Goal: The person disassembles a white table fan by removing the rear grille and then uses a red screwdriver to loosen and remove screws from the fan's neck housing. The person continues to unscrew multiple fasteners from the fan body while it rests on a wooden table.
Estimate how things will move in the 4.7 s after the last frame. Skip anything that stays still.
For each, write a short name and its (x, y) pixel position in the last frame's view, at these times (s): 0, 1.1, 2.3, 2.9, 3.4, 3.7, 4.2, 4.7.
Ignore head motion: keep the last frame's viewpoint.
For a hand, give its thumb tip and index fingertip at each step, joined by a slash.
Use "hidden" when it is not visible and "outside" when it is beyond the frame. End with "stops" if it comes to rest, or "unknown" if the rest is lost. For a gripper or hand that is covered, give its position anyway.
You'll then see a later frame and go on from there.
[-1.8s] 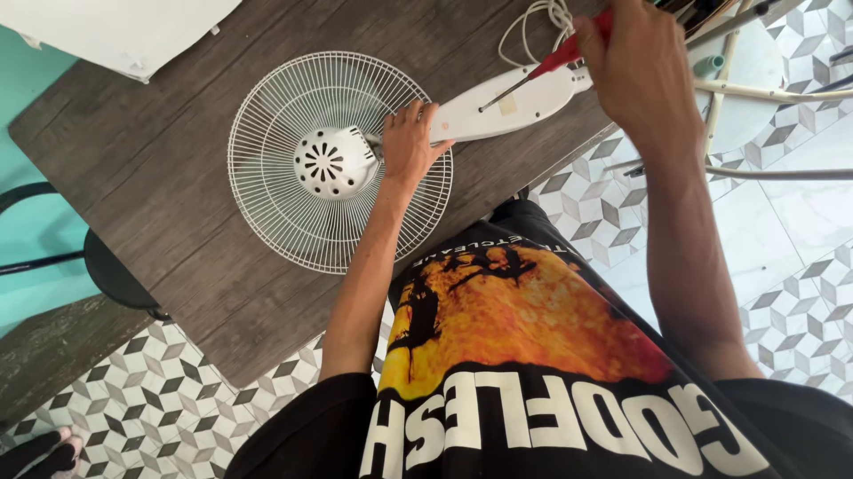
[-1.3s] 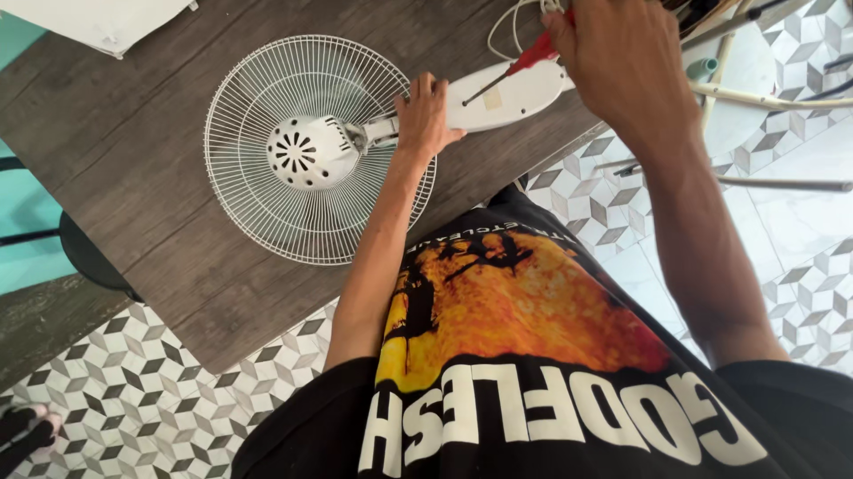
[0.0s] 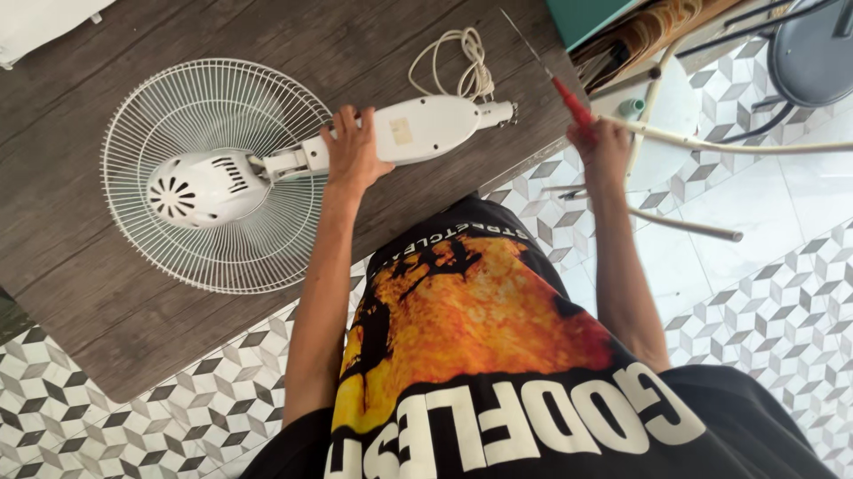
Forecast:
red-handled screwdriver: (561, 89) (533, 71) stops
left hand: (392, 168)/(370, 108) (397, 172)/(375, 112) (405, 171)/(380, 114) (406, 168)/(379, 110) (402, 165)/(372, 103) (349, 166)/(319, 112) (337, 157)/(321, 115) (349, 158)/(330, 123)
right hand: (602, 117)/(603, 117) (480, 142)/(481, 101) (463, 164)/(469, 97) (454, 157)/(452, 94) (446, 154)/(414, 101) (436, 156)/(408, 105) (367, 161)/(339, 117) (366, 165)/(346, 119)

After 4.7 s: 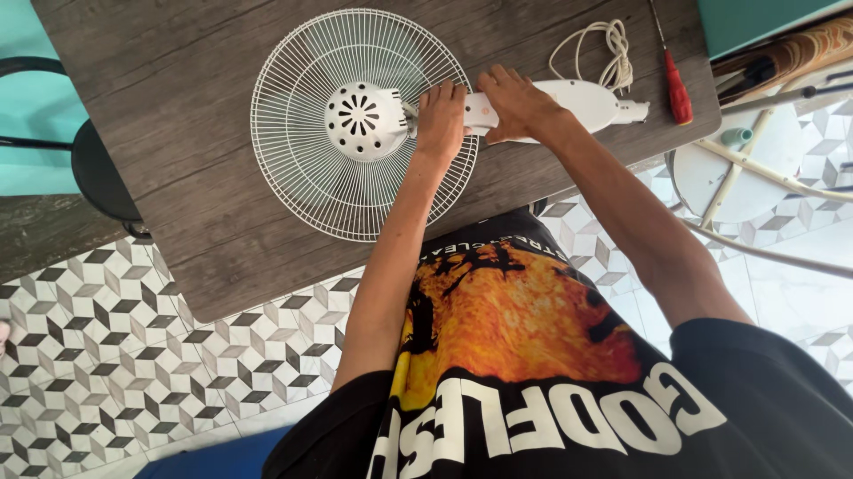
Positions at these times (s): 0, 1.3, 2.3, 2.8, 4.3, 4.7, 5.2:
red-handled screwdriver: (672, 69) (672, 69) (664, 67) (713, 79) (658, 138) (636, 138) (606, 78)
left hand: (469, 130)/(462, 90) (499, 133)/(504, 80) (557, 153)/(550, 76) (544, 166)/(539, 84) (495, 153)/(491, 93) stops
right hand: (491, 139)/(484, 88) (533, 141)/(535, 77) (660, 109)/(688, 88) (734, 123)/(737, 116) (706, 162)/(696, 134) (677, 162)/(671, 136) (607, 87)/(634, 55)

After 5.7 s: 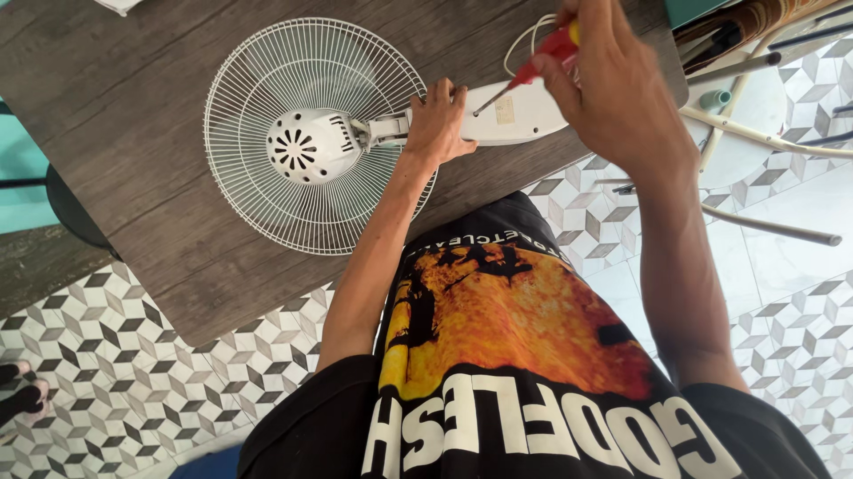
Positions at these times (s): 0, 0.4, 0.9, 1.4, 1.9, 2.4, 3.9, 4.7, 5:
red-handled screwdriver: (530, 69) (530, 70) (525, 63) (536, 60) (534, 62) (539, 51) (677, 98) (679, 98) (672, 91)
left hand: (472, 146)/(459, 89) (472, 147)/(457, 88) (471, 147)/(457, 87) (472, 145)/(458, 86) (476, 141)/(461, 84) (474, 138)/(462, 81) (505, 148)/(494, 71) (518, 140)/(523, 73) (521, 139)/(526, 71)
right hand: (535, 51)/(568, 11) (534, 44)/(574, 8) (525, 39)/outside (543, 33)/(574, 6) (536, 35)/(569, 10) (544, 19)/outside (712, 77)/(791, 50) (701, 83)/(761, 61) (698, 75)/(743, 43)

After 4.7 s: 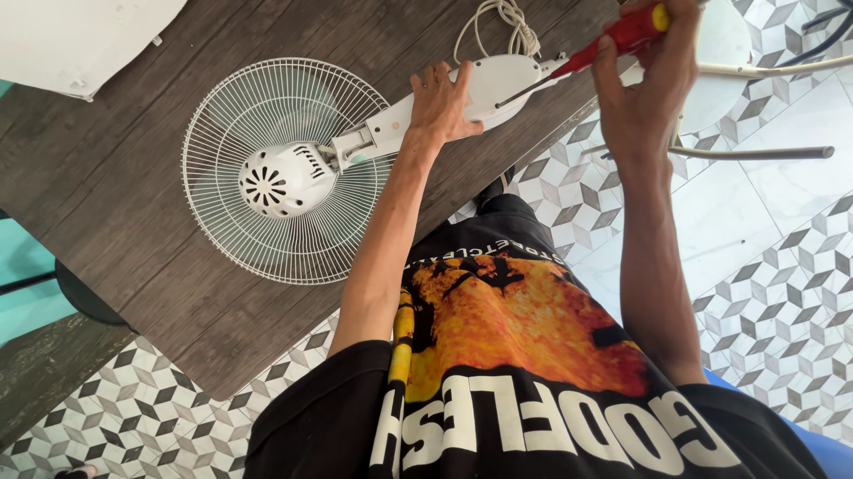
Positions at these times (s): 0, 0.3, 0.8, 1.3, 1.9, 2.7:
red-handled screwdriver: (578, 60) (571, 55) (581, 44) outside (568, 32) (572, 28)
white table fan: (333, 156) (333, 156) (333, 156) (333, 156) (333, 156) (317, 167)
left hand: (478, 132)/(466, 67) (481, 131)/(467, 65) (483, 128)/(474, 64) (479, 135)/(471, 64) (473, 150)/(453, 81) (469, 154)/(449, 81)
right hand: (605, 39)/(647, 5) (600, 32)/outside (570, 31)/outside outside (586, 68)/(609, 54) (505, 81)/(522, 93)

